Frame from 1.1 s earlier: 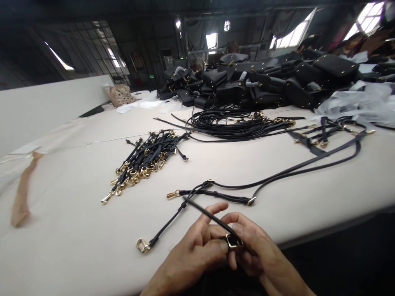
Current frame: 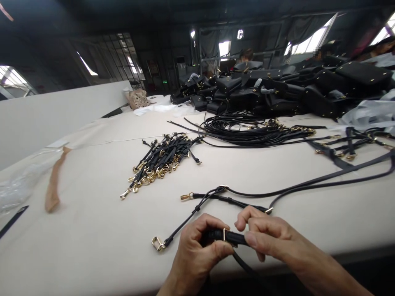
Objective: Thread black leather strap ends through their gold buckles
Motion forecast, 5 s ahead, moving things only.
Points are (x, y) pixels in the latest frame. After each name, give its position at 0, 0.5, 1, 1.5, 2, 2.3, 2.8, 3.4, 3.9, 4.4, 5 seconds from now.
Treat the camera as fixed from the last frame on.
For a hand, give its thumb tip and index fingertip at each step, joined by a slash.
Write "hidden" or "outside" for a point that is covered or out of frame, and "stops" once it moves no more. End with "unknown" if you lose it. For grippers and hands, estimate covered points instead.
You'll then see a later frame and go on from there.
black leather strap with gold buckle: (227, 236) (234, 247) (229, 247) (235, 246) (245, 255) (243, 250) (229, 239) (221, 247) (247, 227) (252, 239) (233, 247)
left hand: (236, 246)/(226, 236) (244, 264)/(232, 245) (240, 257)/(228, 252) (226, 248)/(221, 243) (233, 255)/(237, 278) (204, 248)/(203, 281) (183, 228)/(186, 254) (220, 234)/(211, 249) (216, 255)/(217, 235) (233, 259)/(235, 254) (237, 252)/(234, 246)
right hand: (248, 232)/(265, 259) (244, 241)/(267, 259) (234, 247)/(253, 261) (236, 256)/(233, 253) (248, 261)/(248, 254) (261, 243)/(264, 237) (247, 231)/(247, 255) (221, 246)/(223, 272) (252, 220)/(245, 250) (258, 231)/(252, 255) (239, 252)/(245, 269)

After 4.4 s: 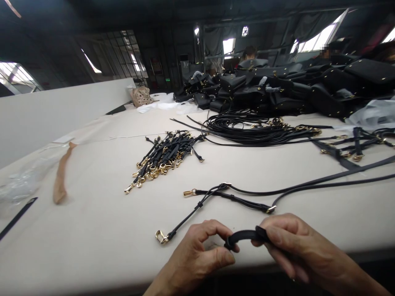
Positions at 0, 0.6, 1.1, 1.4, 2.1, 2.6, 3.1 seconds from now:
black leather strap with gold buckle: (254, 235) (235, 242) (238, 246) (234, 240) (232, 249) (237, 250) (236, 250)
left hand: (235, 253)/(237, 248) (240, 247)/(236, 242) (245, 252)/(240, 250) (236, 242)/(234, 238) (242, 257)/(237, 255) (240, 256)/(238, 251) (245, 256)/(241, 252)
right hand: (261, 227)/(254, 251) (241, 247)/(246, 264) (244, 250)/(257, 259) (239, 239)/(248, 252) (235, 250)/(250, 263) (239, 246)/(252, 272) (239, 245)/(256, 273)

